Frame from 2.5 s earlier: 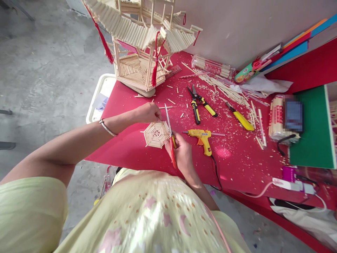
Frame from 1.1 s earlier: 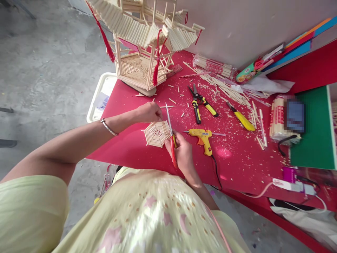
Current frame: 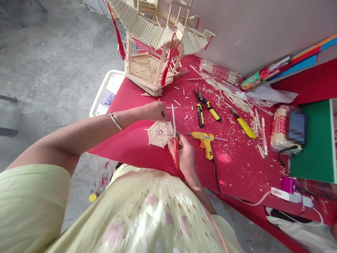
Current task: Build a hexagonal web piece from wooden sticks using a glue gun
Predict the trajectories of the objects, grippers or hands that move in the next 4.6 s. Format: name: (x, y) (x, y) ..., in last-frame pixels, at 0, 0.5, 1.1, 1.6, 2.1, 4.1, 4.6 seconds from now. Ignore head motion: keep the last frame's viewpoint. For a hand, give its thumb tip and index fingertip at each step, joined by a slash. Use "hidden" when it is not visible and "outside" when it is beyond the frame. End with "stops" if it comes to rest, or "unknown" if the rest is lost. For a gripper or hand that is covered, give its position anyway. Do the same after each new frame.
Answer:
scissors with red and yellow handles: (175, 138) (175, 137) (175, 138) (176, 138) (175, 138) (198, 137) (187, 148)
right hand: (169, 142)/(171, 133) (169, 142)/(172, 133) (168, 142)/(171, 134) (169, 142)/(171, 133) (169, 142)/(171, 134) (187, 141)/(190, 134) (181, 151)/(183, 144)

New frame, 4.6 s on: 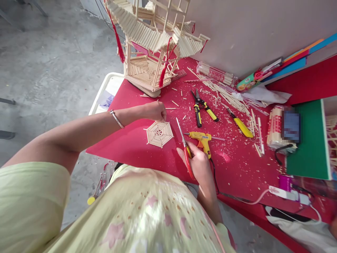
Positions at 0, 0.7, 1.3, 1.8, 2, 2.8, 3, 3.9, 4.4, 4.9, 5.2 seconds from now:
scissors with red and yellow handles: (185, 147) (170, 148) (173, 146) (173, 145) (174, 145) (173, 146) (173, 146) (184, 144) (180, 141) (183, 131) (178, 128)
short wooden stick: hidden (165, 121) (171, 122) (172, 121) (173, 121) (172, 123) (172, 122) (176, 109) (172, 108) (172, 108) (169, 113)
right hand: (180, 150)/(181, 143) (164, 156)/(170, 145) (166, 152)/(172, 142) (166, 150)/(172, 141) (166, 150)/(171, 141) (166, 151)/(170, 143) (166, 150)/(170, 143) (189, 140)/(172, 147) (187, 137)/(170, 147) (174, 135)/(185, 124) (170, 133)/(182, 121)

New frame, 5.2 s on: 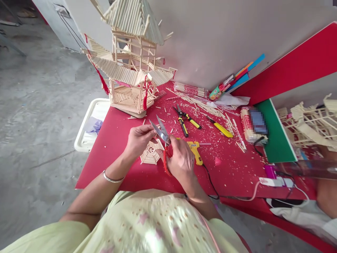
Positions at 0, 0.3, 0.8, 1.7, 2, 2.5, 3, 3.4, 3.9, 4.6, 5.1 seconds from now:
scissors with red and yellow handles: (167, 144) (169, 145) (177, 150) (183, 159) (183, 163) (184, 170) (184, 164) stops
short wooden stick: (156, 132) (159, 132) (166, 133) (172, 144) (163, 140) (153, 138) (154, 136) (159, 131) (153, 133) (153, 137) (154, 138)
left hand: (160, 131)/(160, 131) (163, 132)/(162, 133) (169, 135)/(168, 137) (178, 144)/(173, 144) (167, 137)/(163, 138) (154, 136)/(151, 135) (153, 137)/(152, 135) (157, 135)/(155, 134) (154, 134)/(151, 132) (152, 138)/(151, 138) (150, 139)/(151, 139)
right hand: (160, 149)/(169, 137) (159, 151)/(169, 137) (172, 151)/(170, 143) (176, 158)/(173, 153) (177, 164)/(179, 157) (187, 176)/(183, 165) (157, 136)/(155, 136) (159, 132)/(158, 131) (155, 133)/(153, 136) (157, 135)/(155, 136) (161, 154)/(156, 150)

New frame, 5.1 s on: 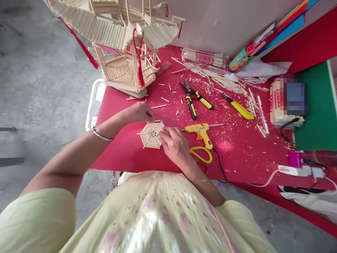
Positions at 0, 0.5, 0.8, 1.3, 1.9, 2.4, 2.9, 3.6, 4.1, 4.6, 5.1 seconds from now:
scissors with red and yellow handles: (191, 154) (191, 154) (191, 154) (191, 154) (191, 154) (191, 154) (193, 158) (205, 164) (177, 147) (176, 162) (178, 148)
short wooden stick: (156, 121) (157, 121) (157, 121) (156, 121) (157, 121) (156, 121) (159, 119) (159, 119) (162, 119) (153, 114) (162, 120)
left hand: (152, 121)/(153, 122) (154, 122)/(153, 123) (154, 121)/(153, 123) (153, 121)/(153, 123) (151, 121)/(153, 123) (151, 121)/(153, 124) (156, 120)/(155, 121) (159, 123)/(161, 118) (163, 123)/(162, 119) (155, 114)/(154, 108) (163, 123)/(162, 114)
right hand: (164, 138)/(158, 134) (165, 139)/(158, 134) (164, 139)/(158, 134) (164, 139)/(157, 134) (164, 139)/(158, 134) (164, 139)/(158, 134) (197, 169)/(193, 152) (192, 167)/(198, 148) (164, 144)/(170, 130) (166, 153)/(165, 144) (164, 142)/(171, 130)

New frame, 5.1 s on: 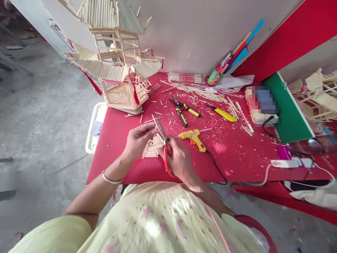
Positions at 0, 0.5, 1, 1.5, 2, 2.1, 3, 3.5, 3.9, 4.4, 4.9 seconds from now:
scissors with red and yellow handles: (166, 142) (164, 141) (163, 138) (165, 137) (164, 138) (164, 138) (164, 139) (171, 138) (169, 133) (179, 158) (182, 163)
left hand: (157, 131)/(156, 124) (157, 132)/(158, 129) (155, 131)/(153, 123) (155, 129)/(154, 123) (156, 130)/(155, 125) (156, 130)/(155, 124) (155, 131)/(154, 125) (157, 131)/(154, 125) (157, 130)/(155, 127) (152, 130)/(152, 127) (148, 131)/(151, 132)
right hand: (160, 148)/(165, 138) (157, 146)/(162, 135) (156, 144)/(161, 135) (156, 145)/(163, 132) (156, 144)/(162, 133) (157, 144)/(162, 134) (157, 144)/(163, 134) (161, 140)/(164, 135) (156, 138)/(161, 131) (175, 164)/(175, 151) (187, 166)/(180, 159)

